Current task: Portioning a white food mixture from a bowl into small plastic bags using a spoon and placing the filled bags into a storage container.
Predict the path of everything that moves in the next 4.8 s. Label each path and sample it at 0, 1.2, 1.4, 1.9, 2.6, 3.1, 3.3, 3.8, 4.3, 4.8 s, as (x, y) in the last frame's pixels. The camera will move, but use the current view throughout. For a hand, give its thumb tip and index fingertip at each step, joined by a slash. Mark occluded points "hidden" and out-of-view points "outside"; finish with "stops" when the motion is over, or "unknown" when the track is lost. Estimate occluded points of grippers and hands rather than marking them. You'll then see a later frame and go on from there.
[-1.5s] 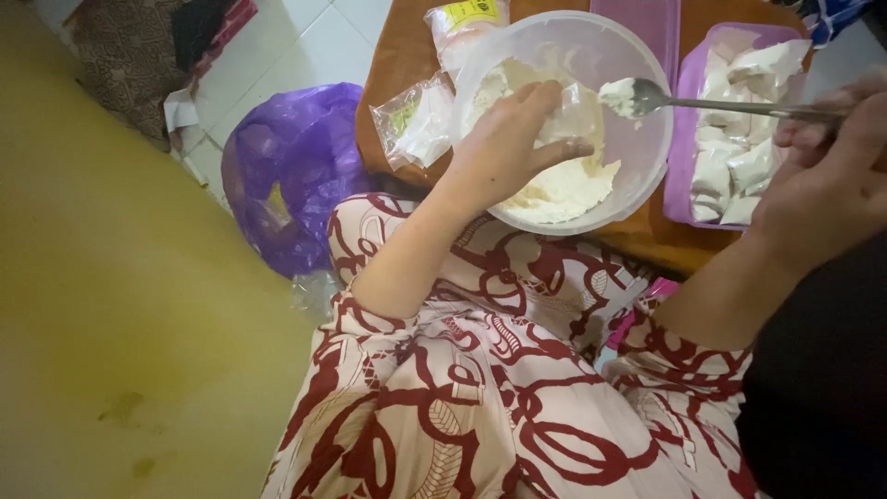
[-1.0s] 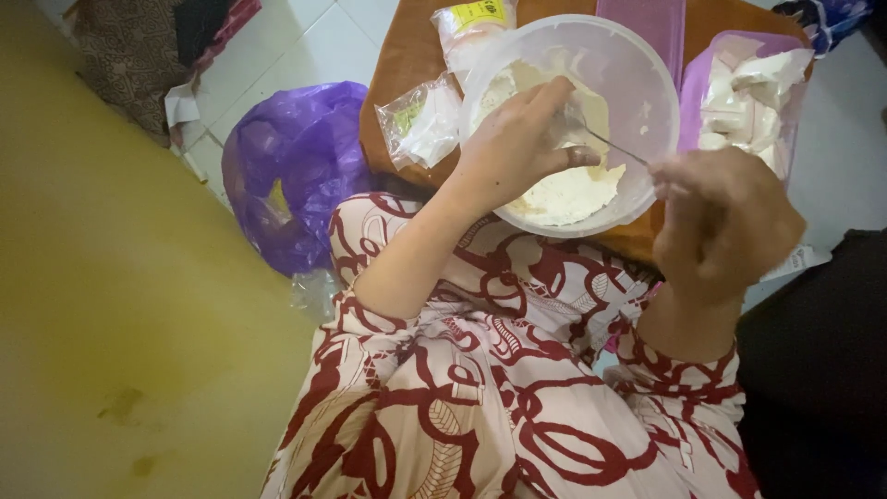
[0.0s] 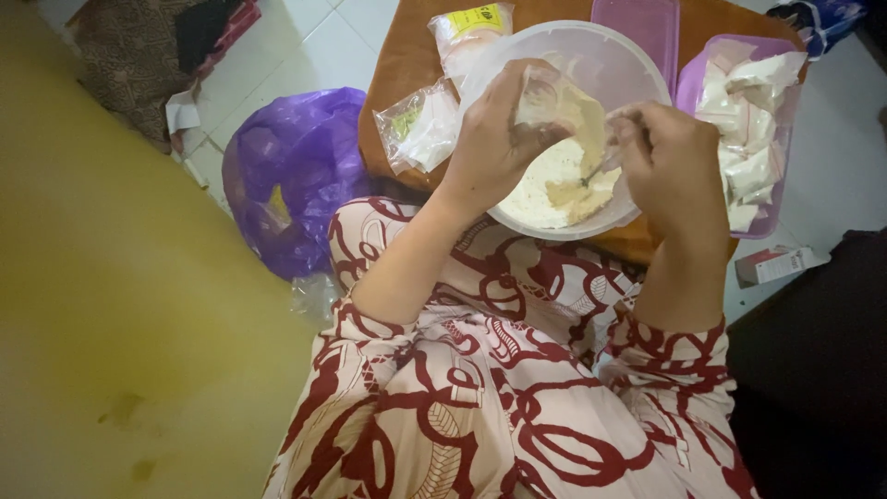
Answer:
long metal spoon: (604, 161) (709, 124) (712, 122) (718, 120) (640, 145) (641, 107) (588, 140) (686, 132) (717, 129) (726, 121)
small clear zip bag: (542, 101) (551, 98) (555, 100) (567, 110) (568, 113) (538, 85) (535, 86) (544, 86) (548, 90) (553, 94)
left hand: (575, 130)/(551, 76) (582, 126)/(560, 63) (586, 129)/(566, 66) (587, 139)/(577, 79) (587, 148)/(562, 100) (562, 101)/(543, 65) (566, 105)/(544, 76) (575, 112)/(549, 84) (580, 118)/(551, 92) (581, 125)/(554, 91)
right hand: (625, 128)/(614, 121) (820, 98)/(794, 94) (818, 100)/(798, 97) (843, 98)/(815, 103) (701, 152)/(676, 165) (663, 94)/(650, 91) (609, 125)/(601, 114) (777, 95)/(753, 96) (823, 104)/(800, 108) (837, 99)/(807, 108)

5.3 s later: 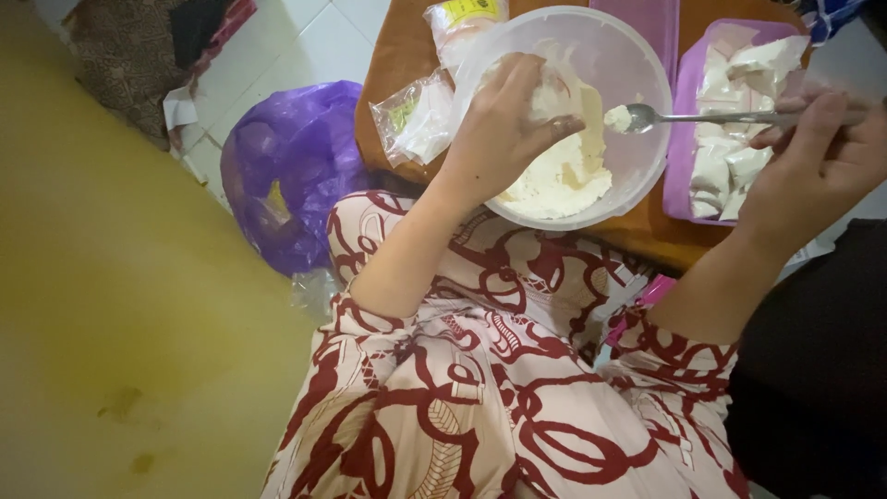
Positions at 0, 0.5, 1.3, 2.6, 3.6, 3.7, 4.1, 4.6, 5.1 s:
long metal spoon: (728, 118) (721, 114) (693, 116) (718, 121) (643, 139) (625, 150) (712, 139) (586, 150) (696, 128)
small clear zip bag: (553, 96) (568, 115) (546, 84) (546, 91) (561, 116) (560, 116) (555, 97) (544, 88) (542, 91)
left hand: (579, 125)/(553, 90) (582, 147)/(561, 92) (561, 96)/(553, 58) (572, 116)/(550, 82) (581, 145)/(557, 96) (584, 141)/(554, 96) (569, 116)/(559, 83) (566, 113)/(549, 71) (567, 113)/(548, 78)
right hand: (836, 98)/(815, 104) (847, 110)/(830, 101) (771, 112)/(760, 103) (827, 99)/(799, 106) (716, 136)/(690, 138) (683, 163)/(670, 164) (821, 196)/(805, 192) (598, 137)/(595, 128) (772, 105)/(766, 104)

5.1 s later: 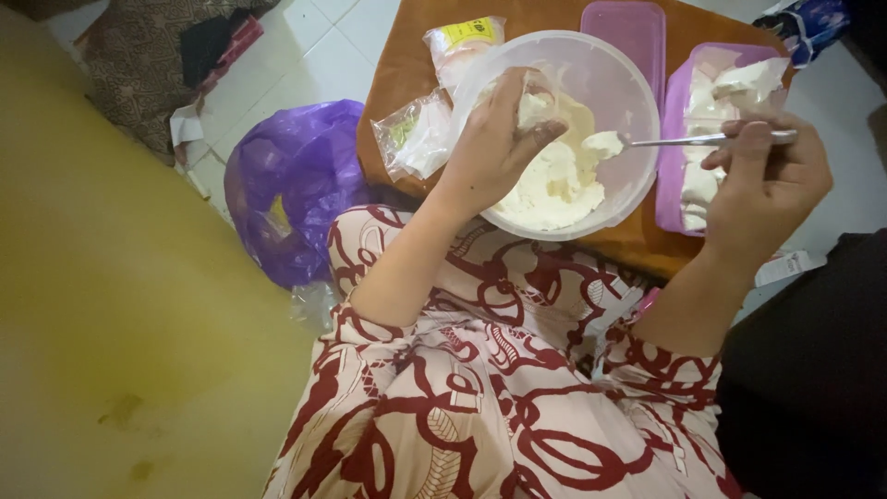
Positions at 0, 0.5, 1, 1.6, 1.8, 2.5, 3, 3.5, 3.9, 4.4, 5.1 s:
long metal spoon: (686, 141) (698, 136) (701, 135) (636, 151) (643, 167) (591, 144) (691, 131) (647, 157) (699, 144) (579, 153) hidden
small clear zip bag: (538, 105) (538, 105) (543, 111) (553, 123) (551, 117) (543, 104) (553, 115) (558, 128) (558, 120) stops
left hand: (561, 126)/(544, 93) (561, 127)/(546, 95) (567, 130)/(549, 95) (568, 148)/(545, 108) (571, 143)/(544, 101) (565, 127)/(540, 76) (574, 140)/(544, 81) (575, 157)/(549, 116) (574, 146)/(546, 111) (575, 145)/(546, 108) (576, 146)/(547, 117)
right hand: (757, 119)/(751, 118) (782, 115)/(767, 120) (791, 110)/(780, 117) (705, 155)/(695, 155) (704, 222)/(704, 213) (622, 126)/(614, 120) (794, 112)/(783, 119) (726, 175)/(713, 175) (782, 172)/(782, 169) (594, 160)/(588, 144) (567, 132)/(574, 121)

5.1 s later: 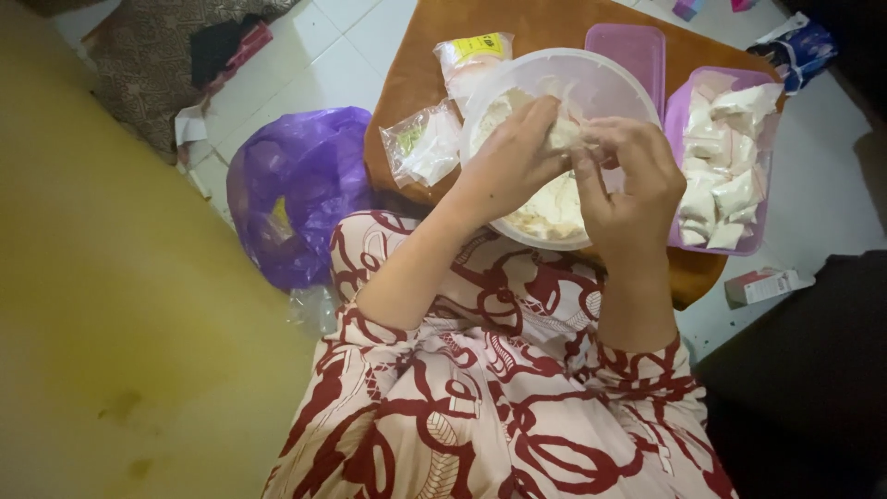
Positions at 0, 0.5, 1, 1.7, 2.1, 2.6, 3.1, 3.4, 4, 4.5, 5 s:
small clear zip bag: (565, 132) (575, 130) (572, 133) (564, 148) (568, 141) (570, 141) (580, 137) (580, 153) (583, 148) (583, 146) (579, 152)
left hand: (581, 157)/(554, 129) (571, 160)/(563, 124) (571, 161)/(580, 109) (551, 131)/(563, 115) (561, 124)/(560, 120) (568, 121)/(553, 120) (565, 129)/(559, 113) (575, 156)/(579, 113) (570, 152)/(570, 107) (564, 144)/(560, 109) (566, 148)/(560, 116)
right hand: (574, 144)/(581, 133) (593, 131)/(590, 141) (592, 136)/(594, 136) (579, 139)/(583, 151) (580, 137)/(586, 146) (580, 148)/(592, 141) (593, 154)/(601, 137) (595, 153)/(607, 135) (594, 152)/(604, 137) (597, 154)/(609, 131) (598, 155)/(604, 137)

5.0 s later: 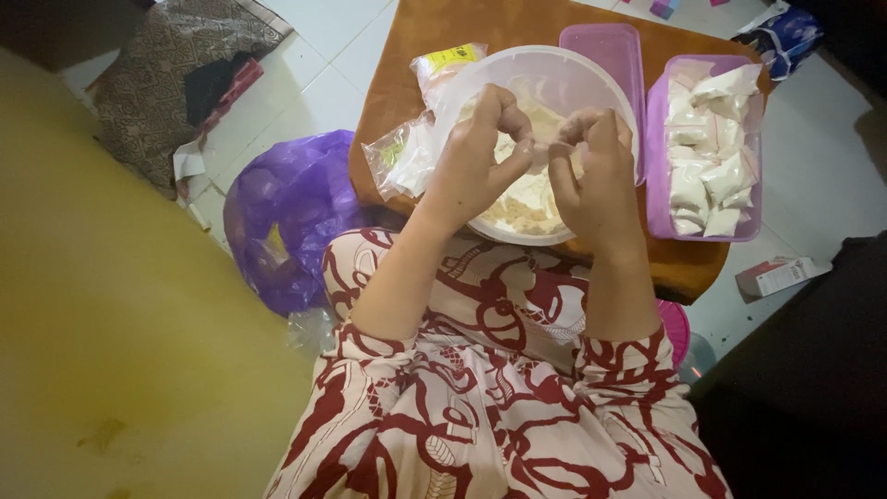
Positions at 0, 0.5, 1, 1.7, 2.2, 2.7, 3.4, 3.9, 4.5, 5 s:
small clear zip bag: (541, 151) (534, 151) (542, 150) (537, 153) (539, 153) (537, 146) (547, 134) stops
right hand: (560, 152)/(563, 134) (545, 154)/(555, 143) (555, 147)/(568, 131) (545, 153)/(550, 136) (546, 150)/(547, 149) (554, 142)/(558, 111) (578, 129)/(572, 124) (583, 134)/(576, 126) (582, 130)/(575, 128) (575, 132)/(570, 131)

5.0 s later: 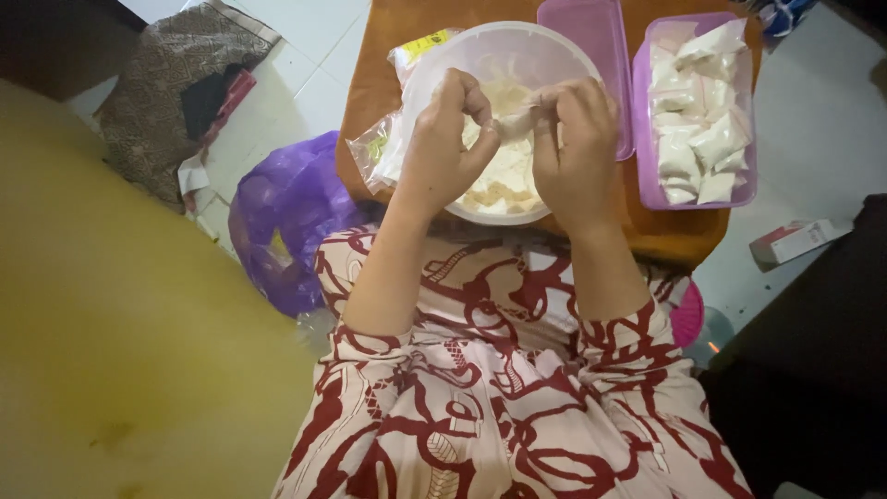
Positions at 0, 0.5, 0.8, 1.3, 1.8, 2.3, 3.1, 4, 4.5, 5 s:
small clear zip bag: (516, 122) (729, 83) (689, 68) (680, 55) hidden hidden hidden hidden hidden hidden
small clear zip bag: hidden hidden hidden hidden hidden hidden (381, 156) (476, 110) (505, 109) (513, 117)
left hand: (489, 128)/(479, 100) (485, 123)/(475, 92) (486, 126)/(477, 100) (478, 117)/(463, 90) (342, 114)/(315, 99) (397, 179)/(399, 166) (370, 156)/(375, 150) (430, 77)/(453, 85) (507, 116)/(494, 90) (488, 123)/(486, 103)
right hand: (538, 112)/(533, 112) (781, 72)/(775, 78) (712, 67)/(704, 50) (738, 30)/(725, 16) (497, 144)/(494, 137) (492, 152)/(491, 144) (495, 154)/(498, 148) (486, 164)/(497, 145) (518, 132)/(529, 140) (537, 132)/(537, 102)

